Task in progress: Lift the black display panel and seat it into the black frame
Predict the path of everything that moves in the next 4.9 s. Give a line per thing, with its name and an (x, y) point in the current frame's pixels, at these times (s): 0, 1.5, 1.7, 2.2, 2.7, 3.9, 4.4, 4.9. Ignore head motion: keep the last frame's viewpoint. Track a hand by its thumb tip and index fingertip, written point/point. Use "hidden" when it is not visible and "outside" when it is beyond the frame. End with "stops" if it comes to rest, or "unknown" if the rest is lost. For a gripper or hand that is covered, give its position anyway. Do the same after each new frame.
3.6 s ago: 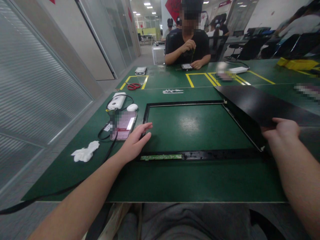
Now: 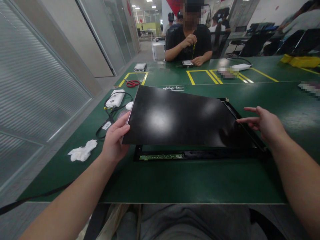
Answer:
black display panel: (184, 120) (192, 122) stops
left hand: (132, 125)/(138, 111) (144, 130)/(146, 118) (145, 130)/(147, 118) (147, 132)/(148, 120) (147, 133)/(147, 121) (145, 137)/(144, 125) (148, 135)/(145, 124) (148, 132)/(147, 120)
right hand: (255, 109)/(242, 109) (264, 106)/(247, 110) (262, 106)/(246, 110) unknown

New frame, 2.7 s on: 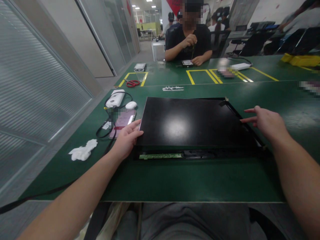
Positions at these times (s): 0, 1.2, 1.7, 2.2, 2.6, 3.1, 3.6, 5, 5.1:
left hand: (147, 132)/(147, 120) (145, 137)/(143, 124) (148, 134)/(145, 123) (148, 131)/(147, 119) (150, 133)/(149, 117) (150, 135)/(149, 118) (147, 132)/(145, 125) (148, 134)/(146, 128) (148, 134)/(147, 128)
right hand: (255, 107)/(242, 113) (249, 112)/(242, 117) (246, 113)/(241, 118) (246, 114)/(242, 118) (246, 114)/(241, 118) (247, 115)/(242, 118) (246, 116)/(242, 119) stops

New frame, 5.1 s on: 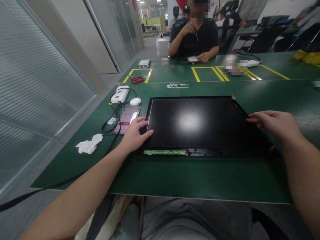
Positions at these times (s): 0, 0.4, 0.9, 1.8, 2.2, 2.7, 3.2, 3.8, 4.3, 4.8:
left hand: (153, 130)/(151, 125) (153, 131)/(151, 125) (153, 130)/(151, 120) (158, 137)/(159, 128) (163, 164)/(168, 131) (162, 160)/(167, 135) (162, 147)/(164, 128) (144, 131)/(152, 123) (148, 125)/(147, 114) (146, 124)/(141, 113)

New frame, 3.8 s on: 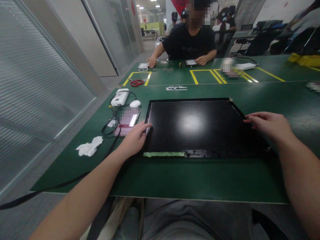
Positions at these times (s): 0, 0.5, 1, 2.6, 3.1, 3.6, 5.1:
black display panel: (198, 125) (197, 122) (196, 121) (196, 120) (195, 120) (197, 117) (216, 115)
left hand: (144, 134)/(151, 125) (147, 127)/(146, 117) (145, 126)/(141, 116) (145, 122)/(152, 115) (150, 130)/(150, 116) (150, 132)/(149, 115) unknown
right hand: (249, 118)/(245, 118) (249, 119)/(246, 119) (250, 119)/(246, 119) (250, 119)/(246, 119) (248, 119)/(245, 119) (251, 117)/(248, 115) (282, 106)/(264, 108)

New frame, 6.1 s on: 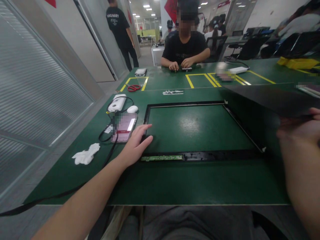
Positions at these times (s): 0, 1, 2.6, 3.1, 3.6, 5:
black display panel: (275, 102) (268, 107) (262, 102) (235, 100) (212, 112) (208, 92)
left hand: (152, 137)/(153, 126) (154, 140)/(154, 128) (154, 141)/(155, 129) (137, 125)/(137, 116) (140, 131)/(140, 116) (140, 132)/(132, 114)
right hand: (307, 109)/(303, 109) (272, 120)/(277, 116) (279, 111)/(284, 109) (283, 109)/(289, 105) unknown

